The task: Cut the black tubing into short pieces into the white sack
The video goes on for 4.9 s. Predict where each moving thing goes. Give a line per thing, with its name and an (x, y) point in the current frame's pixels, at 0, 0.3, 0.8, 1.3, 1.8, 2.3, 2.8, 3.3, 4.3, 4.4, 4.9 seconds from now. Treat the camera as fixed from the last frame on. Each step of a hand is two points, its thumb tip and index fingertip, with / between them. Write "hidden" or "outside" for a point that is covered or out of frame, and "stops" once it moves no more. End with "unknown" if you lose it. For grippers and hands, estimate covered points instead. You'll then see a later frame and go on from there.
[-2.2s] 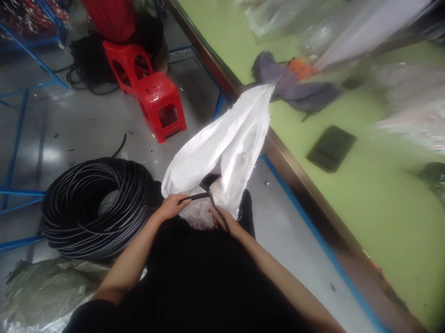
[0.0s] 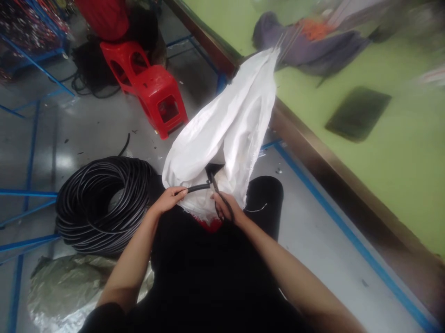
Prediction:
black-handled scissors: (219, 194) (213, 202) (215, 202) (216, 205) (216, 210) (216, 210) (218, 207) (213, 210) (214, 209) (214, 208) (220, 197)
long black tubing: (194, 188) (195, 183) (202, 188) (195, 188) (202, 195) (201, 195) (195, 195) (199, 195) (202, 194) (201, 192) (206, 194)
left hand: (188, 192)/(187, 198) (192, 186)/(194, 189) (200, 191)/(197, 199) (196, 189)/(197, 186) (204, 199)/(202, 193) (200, 198)/(199, 202) (196, 195)/(197, 199) (203, 196)/(202, 201) (201, 194)/(201, 200) (200, 193)/(200, 199) (209, 195)/(210, 198)
right hand: (214, 194)/(211, 201) (208, 203)/(206, 204) (207, 200)/(209, 208) (210, 204)/(211, 213) (208, 208)/(208, 211) (208, 207)/(207, 210) (209, 205)/(214, 215) (206, 209)/(206, 211) (207, 207)/(209, 214) (207, 206)/(210, 214) (211, 190)/(212, 200)

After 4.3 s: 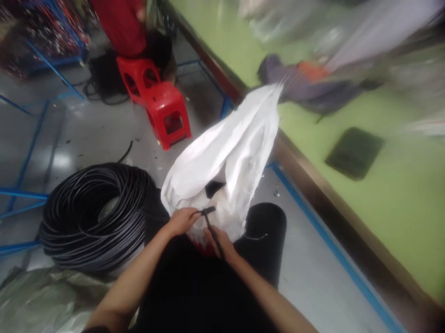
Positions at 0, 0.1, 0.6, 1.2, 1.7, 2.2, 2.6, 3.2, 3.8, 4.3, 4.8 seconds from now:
black-handled scissors: (211, 230) (212, 229) (219, 219) (215, 218) (212, 221) (215, 217) (220, 217) (212, 219) (213, 218) (212, 222) (217, 215)
long black tubing: (200, 213) (199, 211) (205, 214) (197, 197) (202, 203) (198, 206) (202, 217) (201, 199) (201, 201) (201, 203) (198, 204)
left hand: (200, 213)/(199, 219) (199, 211)/(197, 218) (208, 216)/(208, 219) (196, 201)/(198, 205) (202, 205)/(199, 215) (202, 208)/(200, 215) (205, 222)/(207, 214) (199, 201)/(200, 206) (202, 205)/(200, 212) (204, 205)/(199, 213) (204, 207)/(204, 208)
right hand: (204, 228)/(206, 235) (204, 226)/(207, 235) (211, 211)/(210, 221) (209, 214)/(208, 220) (204, 217)/(206, 224) (207, 212)/(208, 222) (212, 209)/(214, 226) (206, 216)/(205, 220) (204, 219)/(204, 214) (205, 219)/(204, 220) (210, 212)/(213, 224)

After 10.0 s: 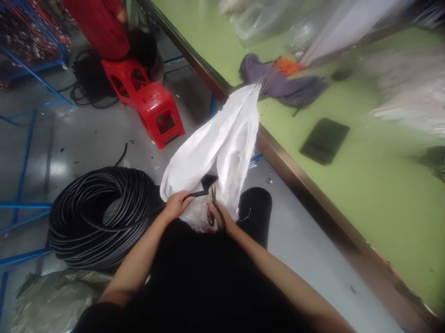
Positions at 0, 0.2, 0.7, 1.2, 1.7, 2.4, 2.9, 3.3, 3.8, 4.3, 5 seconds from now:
black-handled scissors: (216, 206) (208, 209) (209, 211) (208, 211) (213, 206) (209, 211) (210, 210) (214, 211) (217, 215) (209, 216) (216, 208)
long black tubing: (194, 194) (193, 192) (196, 197) (191, 198) (198, 206) (200, 196) (194, 200) (200, 213) (195, 202) (198, 204) (199, 205)
left hand: (193, 197)/(195, 196) (193, 195)/(195, 193) (198, 200)/(198, 204) (192, 200)/(194, 201) (202, 208)/(205, 198) (198, 199)/(200, 198) (196, 201)/(198, 201) (205, 213)/(207, 214) (191, 206)/(193, 203) (197, 207)/(196, 204) (202, 207)/(203, 203)
right hand: (209, 203)/(207, 209) (202, 212)/(202, 210) (202, 211)/(203, 215) (203, 214)/(207, 220) (205, 203)/(208, 211) (202, 211)/(202, 208) (203, 211)/(207, 220) (206, 209)/(209, 219) (210, 215)/(208, 215) (202, 214)/(200, 214) (208, 202)/(209, 209)

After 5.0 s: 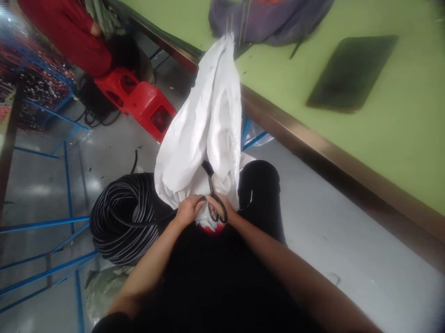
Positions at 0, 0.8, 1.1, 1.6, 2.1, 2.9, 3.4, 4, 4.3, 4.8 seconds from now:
black-handled scissors: (216, 200) (211, 206) (212, 207) (212, 204) (216, 200) (209, 207) (210, 205) (215, 201) (208, 207) (209, 208)
long black tubing: (200, 200) (196, 191) (198, 195) (194, 196) (197, 200) (196, 196) (190, 200) (196, 203) (188, 192) (195, 198)
left hand: (203, 201)/(204, 196) (193, 196)/(193, 192) (196, 200)/(196, 195) (194, 199)/(195, 194) (196, 204)/(198, 199) (196, 200)/(196, 198) (192, 202)/(193, 198) (194, 206)/(196, 202) (186, 197)/(187, 194) (195, 202)/(195, 202)
right hand: (205, 195)/(209, 202) (203, 207)/(203, 205) (203, 205)/(206, 210) (203, 203)/(209, 211) (206, 197)/(210, 204) (202, 207)/(205, 212) (202, 205)/(209, 213) (205, 198)/(208, 204) (201, 208)/(204, 211) (201, 209)/(206, 216)

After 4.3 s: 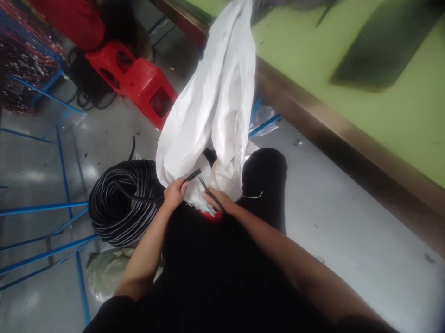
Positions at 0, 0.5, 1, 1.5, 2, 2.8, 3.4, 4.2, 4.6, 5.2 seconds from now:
long black tubing: (189, 179) (195, 184) (193, 186) (199, 194) (192, 181) (197, 184) (193, 183) (190, 181) (196, 185) (193, 185)
left hand: (187, 183)/(188, 180) (196, 188)/(196, 189) (193, 189)/(195, 188) (204, 195)/(207, 193) (190, 186)/(191, 185) (197, 187)/(195, 188) (195, 186)/(196, 185) (188, 185)/(189, 181) (195, 187)/(195, 185) (195, 187)/(196, 185)

